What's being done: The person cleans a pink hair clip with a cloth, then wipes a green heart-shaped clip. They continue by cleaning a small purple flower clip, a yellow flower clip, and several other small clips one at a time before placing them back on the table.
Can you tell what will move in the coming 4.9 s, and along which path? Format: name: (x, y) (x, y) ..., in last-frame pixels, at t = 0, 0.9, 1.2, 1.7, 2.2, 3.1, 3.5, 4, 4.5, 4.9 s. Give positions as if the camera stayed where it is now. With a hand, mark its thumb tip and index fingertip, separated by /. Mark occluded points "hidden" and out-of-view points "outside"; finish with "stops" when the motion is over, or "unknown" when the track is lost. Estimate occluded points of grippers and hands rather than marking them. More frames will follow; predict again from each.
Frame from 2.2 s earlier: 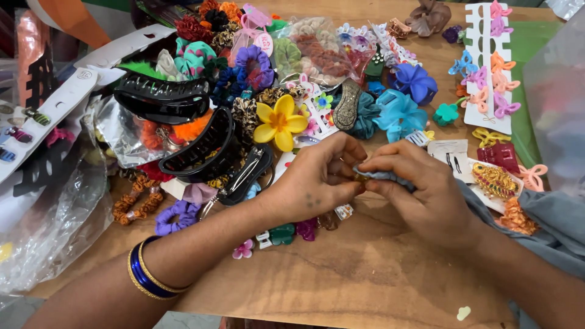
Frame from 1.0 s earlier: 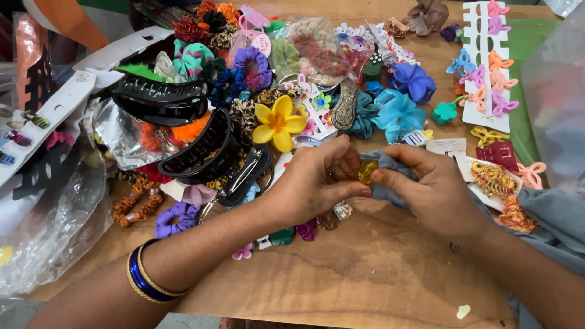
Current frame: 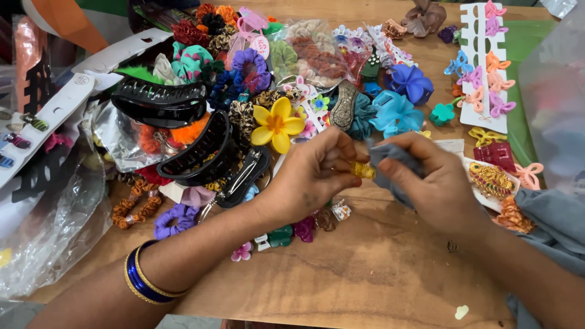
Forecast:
grey cloth: (395, 168) (392, 177) (392, 173) (393, 176) (406, 173) (482, 214) (486, 241) (486, 240) (418, 182) (405, 165)
small translucent yellow clip: (363, 170) (364, 171) (367, 166) (371, 174) (364, 164) (348, 171) (352, 183) (356, 197) stops
small white patterned claw clip: hidden hidden hidden hidden hidden (391, 152) (389, 154) (386, 154) (373, 175) (360, 156)
left hand: (360, 182)/(351, 157) (362, 183)/(354, 168) (364, 174)/(357, 170) (361, 174)/(357, 159) (364, 180)/(357, 155) (348, 182)/(355, 160) (337, 193)/(337, 184) (338, 186)/(340, 179) (366, 184)/(368, 159) (357, 164)/(357, 154)
right hand: (381, 171)/(379, 155) (367, 194)/(368, 163) (373, 181)/(370, 160) (385, 185)/(366, 154) (383, 170)/(383, 161) (455, 107)/(462, 100) (402, 157)/(395, 141) (395, 162)/(393, 140) (384, 183)/(389, 161) (398, 170)/(393, 153)

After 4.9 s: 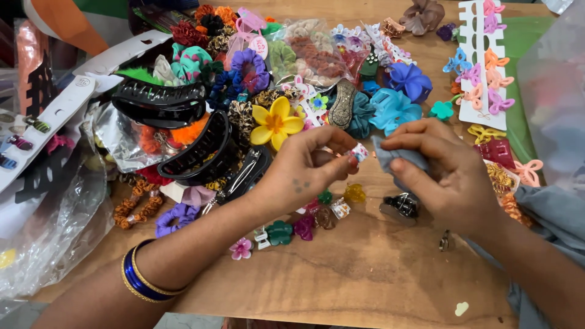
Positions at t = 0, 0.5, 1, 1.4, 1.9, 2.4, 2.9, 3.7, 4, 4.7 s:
grey cloth: (402, 163) (399, 166) (375, 166) (393, 184) (384, 187) (380, 188) (473, 213) (411, 180) (407, 177) (387, 167)
small white patterned claw clip: (358, 154) (371, 172) (360, 171) (364, 176) (361, 180) (360, 183) (360, 186) (351, 235) stops
silver and black heart-shaped clip: (401, 205) (401, 205) (401, 205) (401, 205) (401, 205) (401, 205) (401, 205) (387, 189) (376, 189) (363, 169)
left hand: (355, 161)/(356, 151) (364, 182)/(365, 171) (359, 178)/(356, 153) (357, 175)/(356, 153) (359, 186)/(356, 161) (358, 187)/(357, 157) (356, 192)/(359, 180) (368, 198)/(370, 177) (364, 204)/(359, 188) (362, 178)/(374, 157)
right hand: (395, 167)/(390, 151) (386, 166)/(388, 155) (373, 180)/(365, 160) (375, 192)/(374, 175) (378, 192)/(375, 181) (379, 192)/(369, 173) (440, 109)/(450, 106) (399, 196)/(385, 167) (392, 195)/(392, 165) (389, 168)/(388, 159)

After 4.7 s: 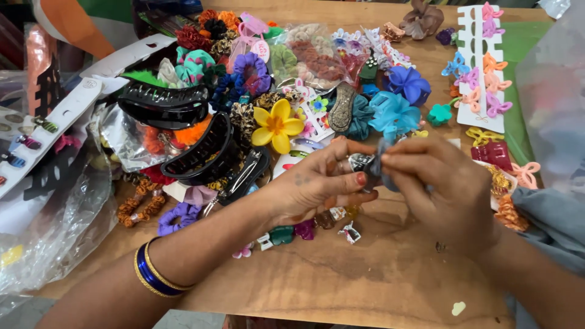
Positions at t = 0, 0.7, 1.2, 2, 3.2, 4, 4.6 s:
grey cloth: (388, 166) (397, 173) (393, 189) (391, 188) (389, 180) (398, 175) (465, 226)
silver and black heart-shaped clip: (364, 167) (367, 164) (362, 160) (364, 160) (369, 183) (369, 171) (362, 206)
left hand: (364, 177)/(375, 157) (362, 177)/(372, 155) (358, 170)/(368, 153) (359, 173)/(368, 153) (358, 184)/(370, 165) (355, 165)/(365, 152) (370, 199)/(349, 198)
right hand: (390, 167)/(389, 158) (389, 166)/(393, 156) (375, 193)/(379, 171) (375, 186)/(380, 168) (384, 175)/(380, 165) (391, 169)/(390, 155) (414, 143)/(421, 127)

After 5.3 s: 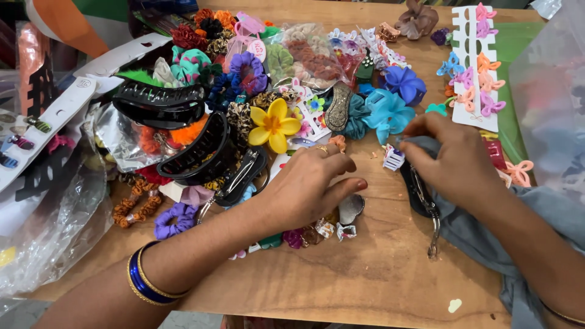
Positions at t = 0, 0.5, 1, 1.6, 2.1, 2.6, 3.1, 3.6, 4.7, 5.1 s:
grey cloth: (464, 227) (411, 165) (397, 180) (392, 169) (392, 172) (402, 184) (401, 187) (397, 176) (398, 168) (385, 169)
white and purple claw clip: (394, 158) (378, 160) (365, 173) (353, 160) (359, 168) (356, 172) (351, 167) (359, 164) (361, 161) (363, 166)
left hand: (363, 188)/(346, 178) (357, 167)/(361, 147) (359, 177)/(369, 151) (353, 177)/(355, 145) (365, 192)/(352, 159) (365, 197)/(357, 163) (360, 192)/(353, 158) (357, 185)/(363, 148) (357, 179)/(357, 148) (354, 169)/(355, 163)
right hand: (402, 151)/(411, 133) (383, 179)/(390, 148) (375, 188)/(383, 171) (385, 182)/(393, 170) (379, 181)/(378, 158) (379, 184)/(376, 172) (383, 186)/(381, 176) (378, 179)/(382, 165) (386, 166)/(392, 153) (385, 173)/(376, 155)

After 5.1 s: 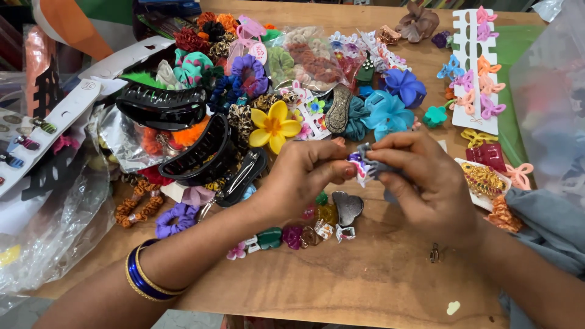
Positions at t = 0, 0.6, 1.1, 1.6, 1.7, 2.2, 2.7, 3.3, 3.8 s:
grey cloth: (384, 171) (389, 176) (401, 198) (419, 201) (419, 199) (410, 209) (397, 216) (423, 201) (400, 204)
white and purple claw clip: (362, 168) (360, 161) (373, 190) (374, 185) (371, 184) (357, 167) (360, 178) (358, 161) (359, 153)
left hand: (353, 171)/(354, 165) (347, 163)/(356, 171) (360, 183)/(368, 196) (359, 183)/(366, 184) (358, 182)/(363, 182) (349, 172)/(347, 168) (355, 185)/(353, 175) (345, 160)/(349, 165) (344, 155)/(349, 167)
right hand: (384, 175)/(374, 157) (374, 189)/(368, 155) (387, 219)/(378, 201) (409, 149)/(393, 160) (405, 150)/(390, 155) (373, 187)/(365, 167) (369, 206)/(358, 196) (407, 148)/(403, 143) (396, 185)/(376, 155)

